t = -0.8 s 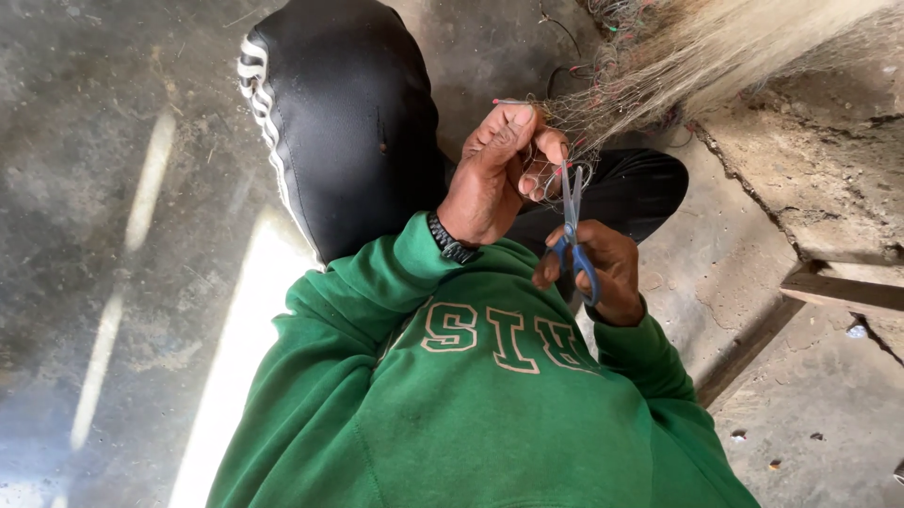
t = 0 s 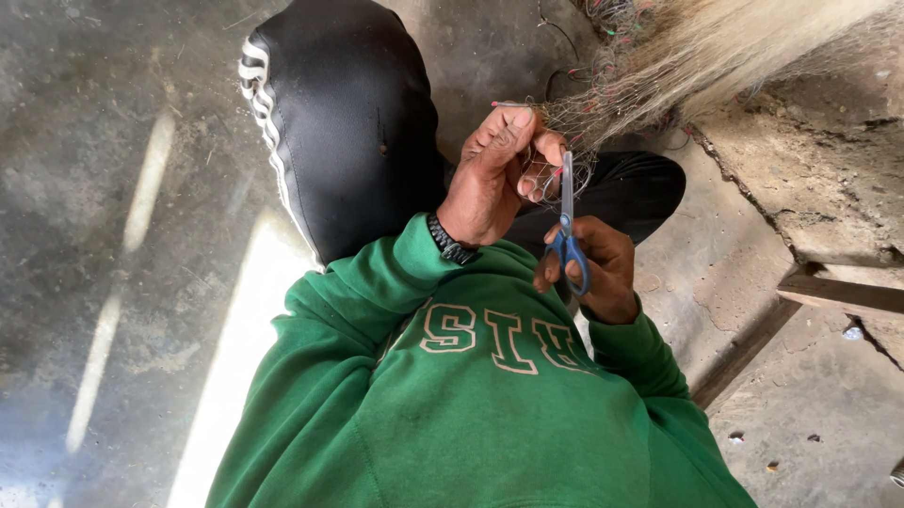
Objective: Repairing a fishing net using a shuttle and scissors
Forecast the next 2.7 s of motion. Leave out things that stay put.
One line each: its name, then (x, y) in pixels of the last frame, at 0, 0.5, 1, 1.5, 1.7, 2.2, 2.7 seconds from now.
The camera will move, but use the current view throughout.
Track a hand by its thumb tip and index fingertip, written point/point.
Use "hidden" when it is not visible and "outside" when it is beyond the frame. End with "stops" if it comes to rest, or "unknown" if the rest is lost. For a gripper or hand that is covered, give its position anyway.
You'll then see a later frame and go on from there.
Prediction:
blue-handled scissors: (566, 229) (603, 258) (574, 233) (570, 222) (571, 222) (569, 221) (565, 295)
pale nylon fishing net: (675, 68) (696, 59) (688, 63) (681, 64) (683, 64) (683, 63) (690, 60)
right hand: (568, 268)/(549, 241) (610, 305)/(569, 268) (578, 281)/(549, 243) (571, 268)/(547, 235) (572, 267)/(549, 236) (566, 262)/(551, 234) (570, 312)/(551, 286)

